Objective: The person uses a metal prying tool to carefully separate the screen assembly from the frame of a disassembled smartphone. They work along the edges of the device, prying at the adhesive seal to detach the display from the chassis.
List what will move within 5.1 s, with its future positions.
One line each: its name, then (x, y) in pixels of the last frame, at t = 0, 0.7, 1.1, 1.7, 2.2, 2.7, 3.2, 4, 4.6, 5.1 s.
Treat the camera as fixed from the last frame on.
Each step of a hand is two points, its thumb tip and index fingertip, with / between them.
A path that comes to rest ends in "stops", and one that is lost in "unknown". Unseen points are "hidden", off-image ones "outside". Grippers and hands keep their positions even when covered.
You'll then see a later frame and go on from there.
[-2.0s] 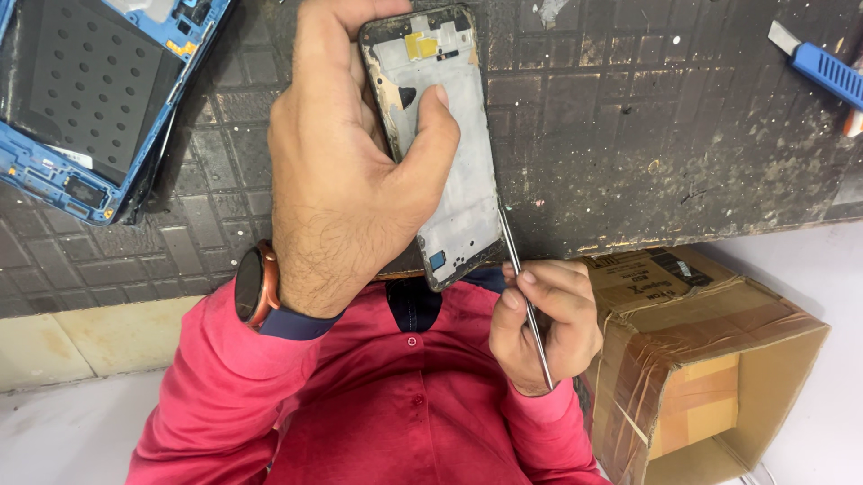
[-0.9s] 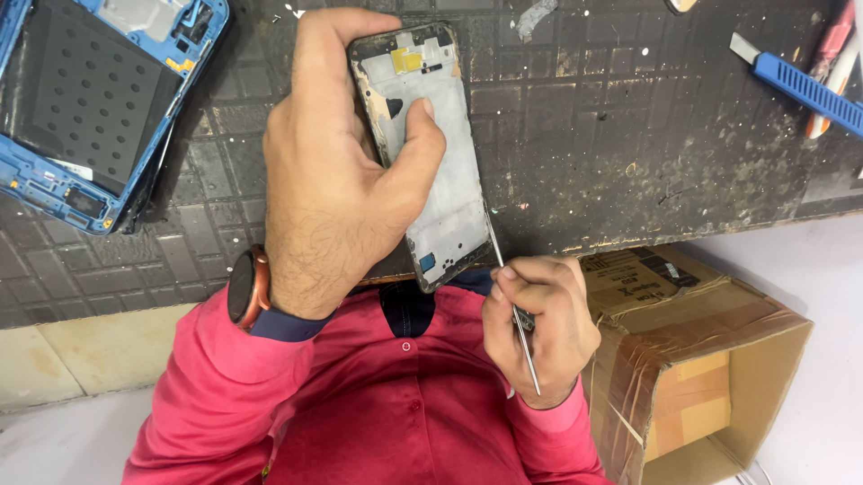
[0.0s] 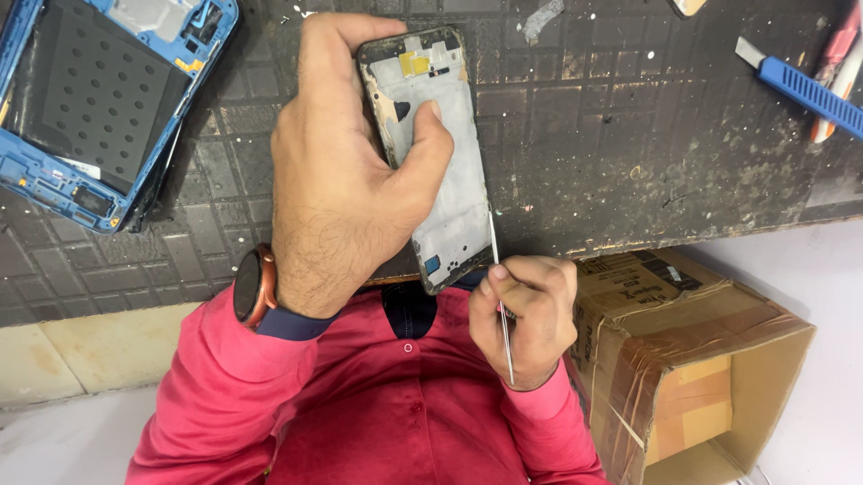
black and silver phone chassis: (431, 159) (431, 160) (428, 171) (429, 188) (435, 180) (442, 199) (458, 195) (459, 172) (471, 190) (468, 185)
metal tweezers: (500, 295) (502, 293) (500, 303) (509, 310) (535, 287) (566, 248) (802, 415) hidden hidden outside
left hand: (424, 105)/(381, 33) (424, 107)/(380, 27) (423, 110)/(380, 34) (426, 122)/(377, 44) (428, 108)/(378, 19) (435, 114)/(381, 14) (459, 120)/(407, 15) (462, 100)/(422, 8) (470, 125)/(430, 43) (469, 124)/(431, 41)
right hand: (495, 265)/(501, 273) (490, 266)/(503, 275) (490, 267)/(501, 276) (489, 249)/(505, 263) (503, 239)/(533, 236) (539, 217)/(571, 185) (820, 376)/(783, 338) (780, 429)/(763, 413) outside/(839, 400) (790, 252)/(753, 242)

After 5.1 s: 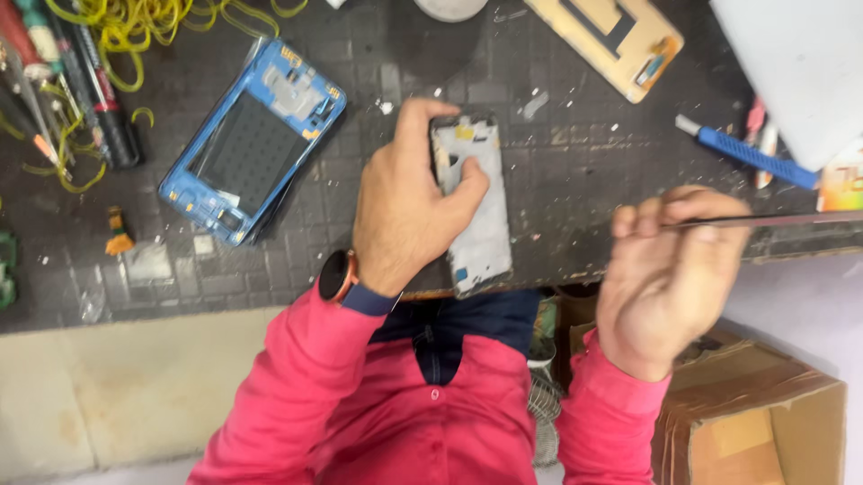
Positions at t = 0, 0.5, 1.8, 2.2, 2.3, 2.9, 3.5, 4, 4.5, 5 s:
metal tweezers: (762, 221) (614, 190) (581, 167) (575, 171) (581, 170) (573, 173) (577, 174) (572, 179) (564, 197) (566, 192)
right hand: (705, 234)/(680, 232) (556, 188)/(561, 166) (517, 182)/(533, 173) (514, 183)/(534, 173) (514, 184)/(534, 174) (508, 185)/(529, 174) (509, 187)/(534, 176) (508, 186)/(528, 178) (506, 185)/(520, 181) (504, 190)/(516, 189)

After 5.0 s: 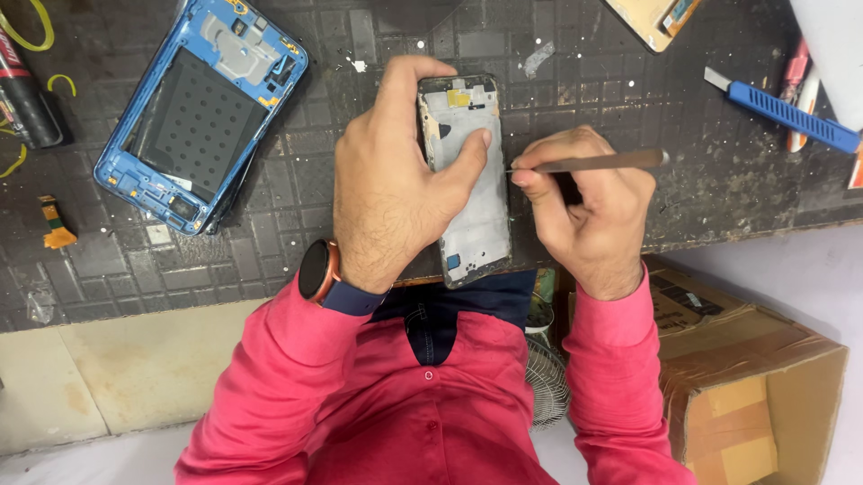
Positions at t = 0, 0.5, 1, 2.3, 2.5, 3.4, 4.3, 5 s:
metal tweezers: (588, 163) (596, 179) (659, 160) (665, 133) (653, 131) (630, 132) (618, 139) (640, 146)
right hand: (512, 160)/(528, 158) (513, 172)/(529, 171) (583, 181)/(576, 166) (599, 149)/(607, 136) (599, 155)/(572, 142) (601, 149)/(568, 140) (573, 160)/(575, 146) (582, 146)/(610, 139)

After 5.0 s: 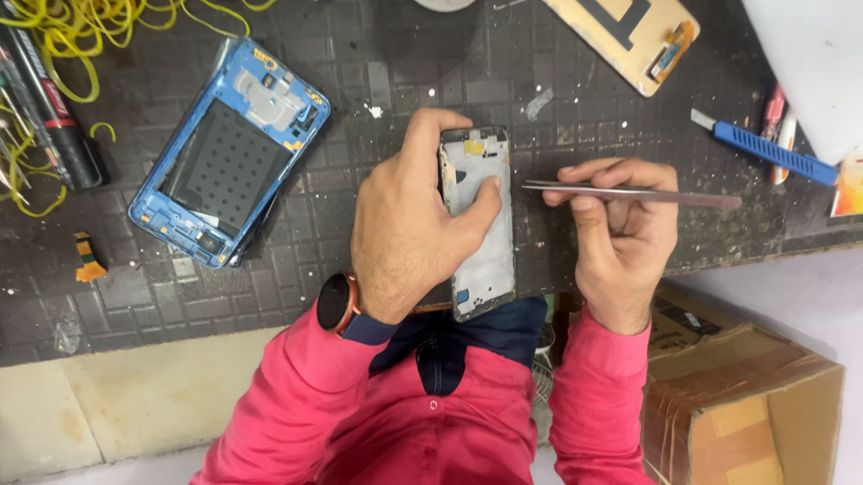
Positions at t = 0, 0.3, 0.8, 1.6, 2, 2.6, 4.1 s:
metal tweezers: (631, 194) (616, 178) (584, 154) (605, 167) (594, 166) (590, 184) (595, 263)
right hand: (579, 193)/(604, 187) (571, 194)/(574, 188) (554, 159)/(570, 149) (545, 164)/(562, 151) (547, 164)/(565, 154) (539, 169)/(546, 164) (538, 226)/(554, 227)

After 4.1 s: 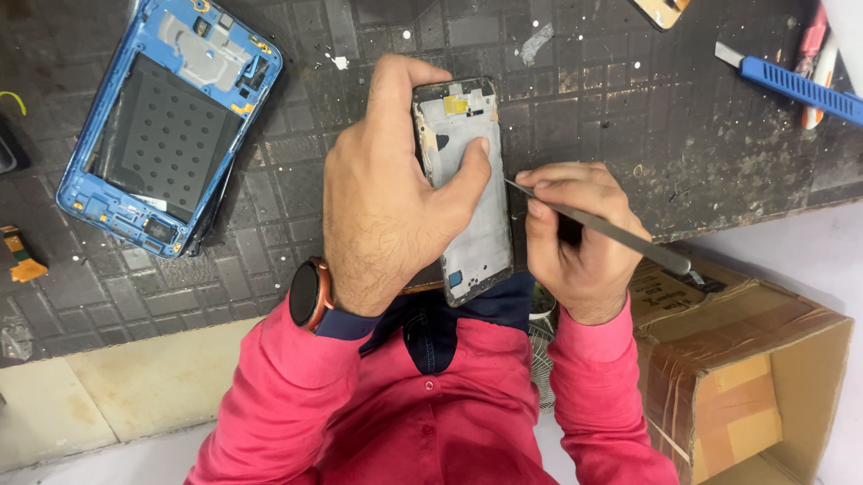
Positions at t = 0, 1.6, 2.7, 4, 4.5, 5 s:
black and silver phone chassis: (465, 190) hidden (464, 193) (460, 194) (463, 195) (442, 156)
metal tweezers: (601, 226) (612, 218) (608, 228) (610, 219) (603, 229) (640, 200)
right hand: (535, 187)/(554, 187) (540, 185)/(559, 186) (530, 196)/(547, 198) (533, 199)/(550, 201) (529, 194)/(545, 197) (554, 185)/(570, 182)

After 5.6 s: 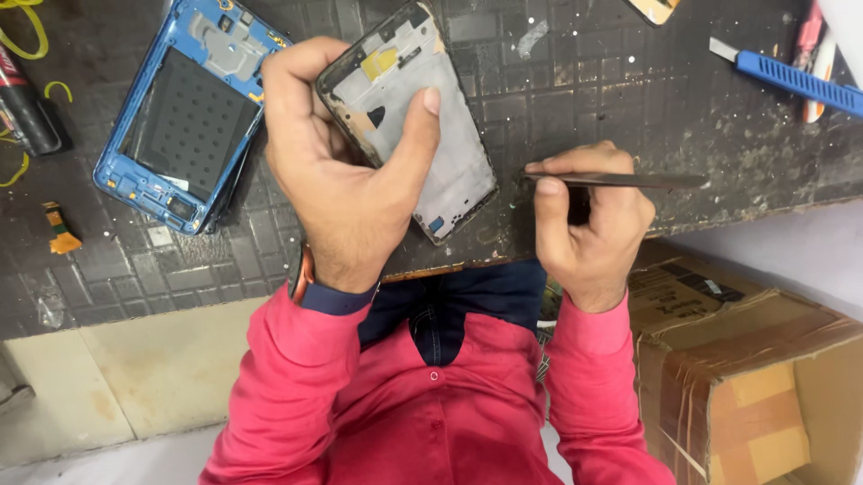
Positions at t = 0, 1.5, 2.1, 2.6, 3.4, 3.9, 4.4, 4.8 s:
black and silver phone chassis: (413, 121) (386, 155) (386, 156) (389, 157) (383, 156) stops
metal tweezers: (619, 179) (623, 159) (611, 175) (605, 171) (606, 184) (606, 187) (663, 171) (648, 155)
left hand: (432, 87)/(352, 52) (419, 151)/(369, 129) (415, 153)/(364, 132) (419, 150)/(369, 141) (418, 147)/(363, 123) stops
right hand: (549, 161)/(561, 158) (543, 153)/(556, 159) (533, 157)/(544, 162) (519, 170)/(526, 173) (509, 175)/(522, 177) (505, 173)/(518, 174) (569, 167)/(571, 157) (574, 162)/(585, 147)

